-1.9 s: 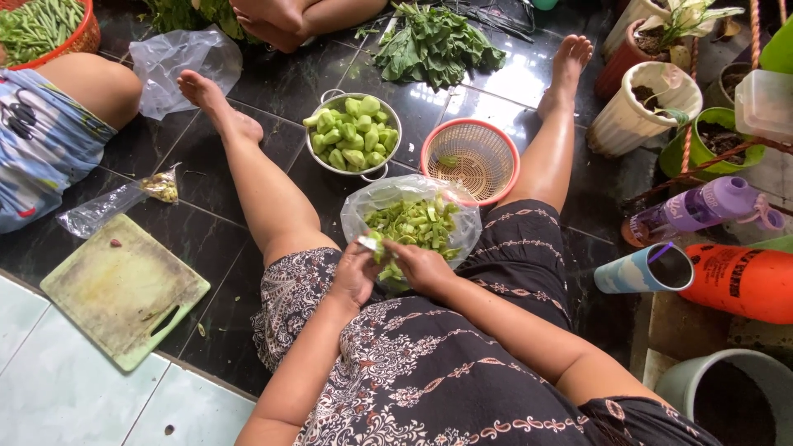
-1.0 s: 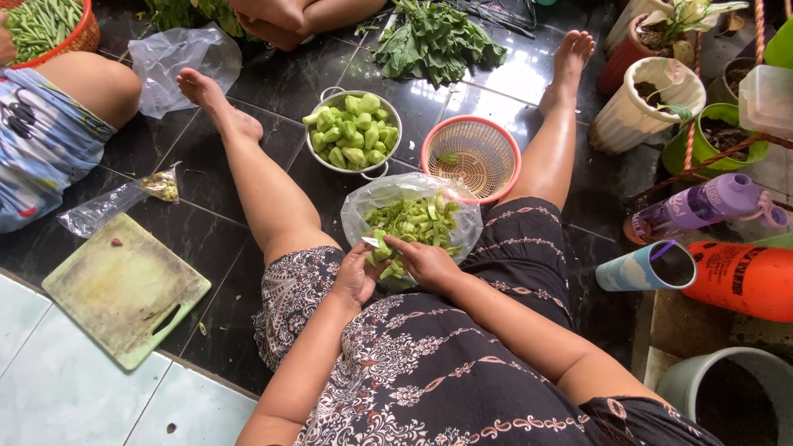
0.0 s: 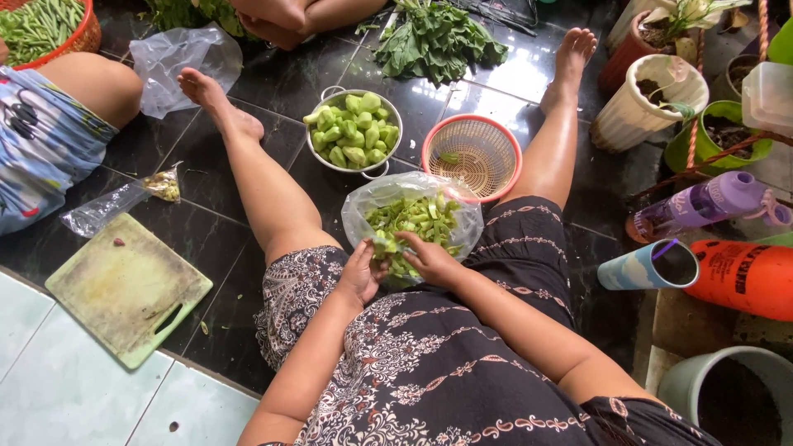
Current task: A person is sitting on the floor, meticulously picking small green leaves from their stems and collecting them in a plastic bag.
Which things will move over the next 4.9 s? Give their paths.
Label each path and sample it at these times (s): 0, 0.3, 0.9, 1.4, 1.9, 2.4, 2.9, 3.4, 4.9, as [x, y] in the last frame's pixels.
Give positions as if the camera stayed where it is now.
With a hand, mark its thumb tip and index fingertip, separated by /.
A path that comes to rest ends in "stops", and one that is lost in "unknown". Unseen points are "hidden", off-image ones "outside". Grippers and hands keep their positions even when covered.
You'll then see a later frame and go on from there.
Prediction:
small kitchen knife: [392, 244] [380, 251] [383, 239] [396, 221] [399, 245] [387, 252] [396, 246] [374, 250] [381, 248]
left hand: [373, 239]/[375, 239] [371, 241]/[375, 237] [379, 246]/[379, 241] [371, 240]/[380, 236] [353, 237]/[379, 245] [356, 236]/[373, 241] [356, 235]/[374, 239] [365, 236]/[372, 233] [369, 240]/[379, 242]
right hand: [402, 254]/[392, 233] [403, 261]/[389, 240] [404, 253]/[392, 230] [412, 238]/[401, 211] [400, 253]/[392, 227] [403, 260]/[384, 245] [403, 255]/[391, 230] [398, 260]/[384, 236] [402, 260]/[390, 233]

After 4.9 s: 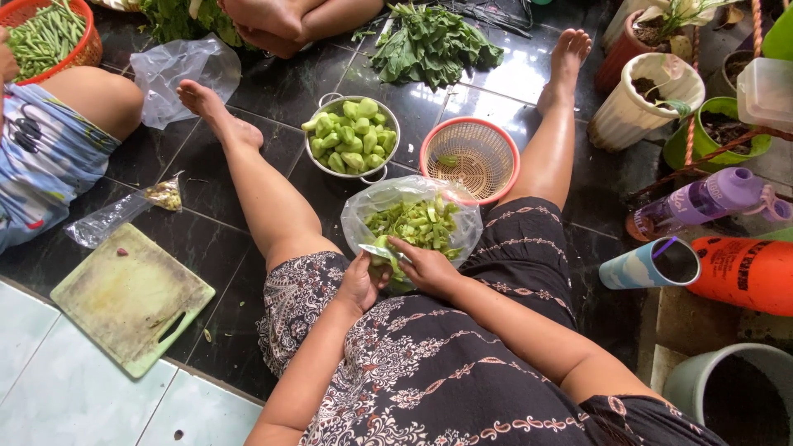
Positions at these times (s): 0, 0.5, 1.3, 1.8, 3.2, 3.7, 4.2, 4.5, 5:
small kitchen knife: [380, 251] [380, 244] [409, 221] [413, 219] [460, 214] [453, 236] [444, 239] [446, 227] [433, 210]
small green chayote: [380, 254] [382, 258] [375, 237] [333, 106] hidden hidden hidden hidden hidden
small green chayote piece: [446, 161] [446, 161] [446, 161] [446, 161] [446, 161] [449, 160] [445, 137] [377, 193] [377, 219]
left hand: [369, 244]/[380, 245] [374, 248]/[381, 251] [368, 237]/[374, 228] [332, 98]/[330, 99] [420, 152]/[421, 150] [458, 168]/[458, 168] [455, 139]/[451, 123] [375, 184]/[380, 173] [377, 216]/[377, 212]
right hand: [402, 264]/[390, 237] [401, 258]/[387, 230] [420, 235]/[408, 212] [426, 229]/[413, 219] [458, 211]/[441, 189] [595, 30]/outside [566, 64]/outside [451, 215]/[436, 197] [443, 225]/[435, 200]

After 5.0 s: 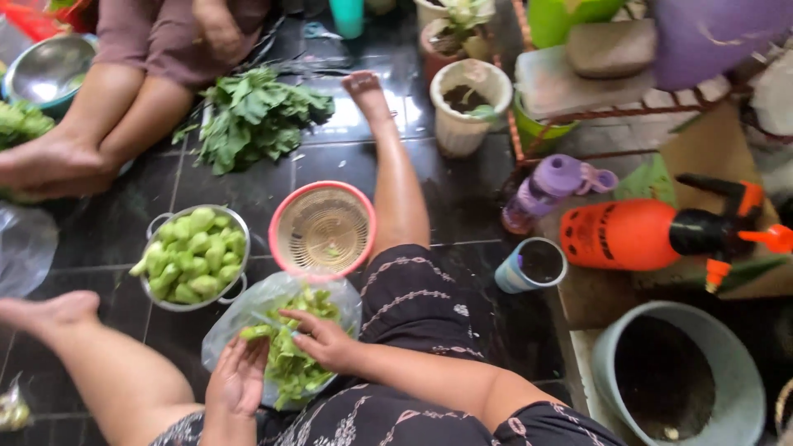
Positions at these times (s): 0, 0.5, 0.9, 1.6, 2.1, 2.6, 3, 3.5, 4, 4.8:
small kitchen knife: [279, 326] [300, 333] [275, 352] [270, 361] [279, 349] [278, 349] [275, 342] stops
small green chayote piece: [254, 333] [256, 330] [266, 331] [265, 334] [271, 329] [271, 333] [274, 334] [273, 336] [274, 339] [272, 347]
left hand: [244, 339]/[245, 332] [241, 337]/[243, 329] [250, 334]/[250, 323] [254, 339]/[255, 330] [261, 331]/[257, 321] [262, 335]/[262, 325] [269, 343]/[265, 321] [282, 348]/[268, 321] [280, 359]/[268, 326] [275, 372]/[271, 336]
right hand: [293, 338]/[279, 312] [307, 330]/[289, 308] [294, 354]/[267, 339] [293, 364]/[268, 350] [301, 354]/[272, 340] [298, 351]/[274, 337] [298, 346]/[274, 329] stops

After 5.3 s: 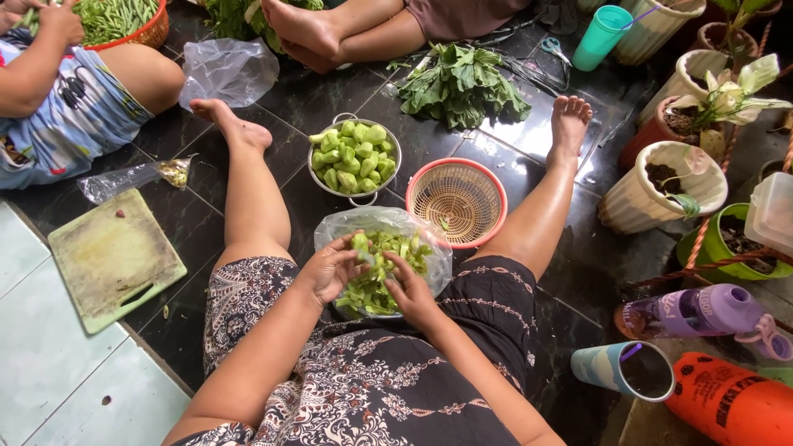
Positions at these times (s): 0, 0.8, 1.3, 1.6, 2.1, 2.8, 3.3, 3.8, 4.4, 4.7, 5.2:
small green chayote piece: [361, 244] [368, 248] [370, 250] [370, 251] [373, 253] [377, 253] [377, 256] [377, 260] [374, 259] [365, 247] [366, 249]
left hand: [357, 253]/[362, 231] [366, 255]/[369, 238] [372, 264]/[374, 239] [373, 266]/[375, 240] [373, 265]/[375, 240] [379, 268]/[382, 241] [382, 268]/[382, 243] [380, 271]/[382, 245] [375, 264]/[381, 245] [365, 248]/[365, 236] [366, 248]/[366, 238]
right hand: [386, 285]/[383, 254] [387, 281]/[377, 255] [390, 283]/[381, 255] [390, 282]/[381, 254] [393, 278]/[386, 250] [395, 278]/[388, 249] [396, 275]/[388, 250] [401, 273]/[389, 252] [403, 268]/[393, 247] [384, 281]/[377, 252] [387, 282]/[377, 255]

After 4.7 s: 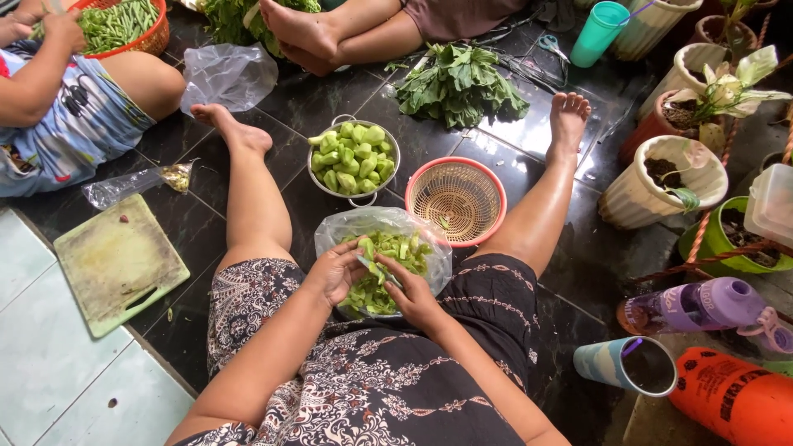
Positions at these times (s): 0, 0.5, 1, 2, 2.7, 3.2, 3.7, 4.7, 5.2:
small kitchen knife: [373, 266] [374, 268] [385, 259] [387, 258] [372, 268] [369, 268] [369, 266] [379, 260] [381, 260]
small green chayote piece: [365, 248] [366, 249] [376, 259] [377, 259] [363, 247] [366, 250] [369, 249] [375, 254] [375, 258]
left hand: [365, 249]/[366, 237] [367, 249]/[366, 239] [379, 261]/[377, 247] [381, 263]/[380, 247] [357, 248]/[359, 236] [362, 249]/[362, 236] [364, 251]/[363, 238] [375, 260]/[376, 242] [376, 263]/[378, 242]

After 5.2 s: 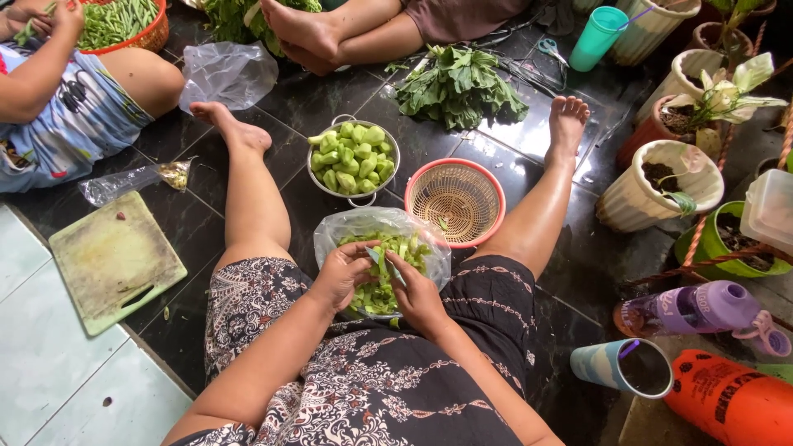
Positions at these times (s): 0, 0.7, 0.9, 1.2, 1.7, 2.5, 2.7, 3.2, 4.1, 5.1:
small kitchen knife: [380, 260] [385, 263] [391, 258] [396, 264] [372, 267] [370, 263] [370, 262] [376, 258] [384, 261] [373, 266]
left hand: [375, 263]/[377, 242] [372, 265]/[376, 246] [374, 271]/[377, 243] [361, 252]/[363, 236] [360, 251]/[364, 231] [367, 254]/[368, 233] [369, 258]/[370, 234] [371, 261]/[376, 237] [376, 263]/[379, 238] [359, 249]/[364, 233]

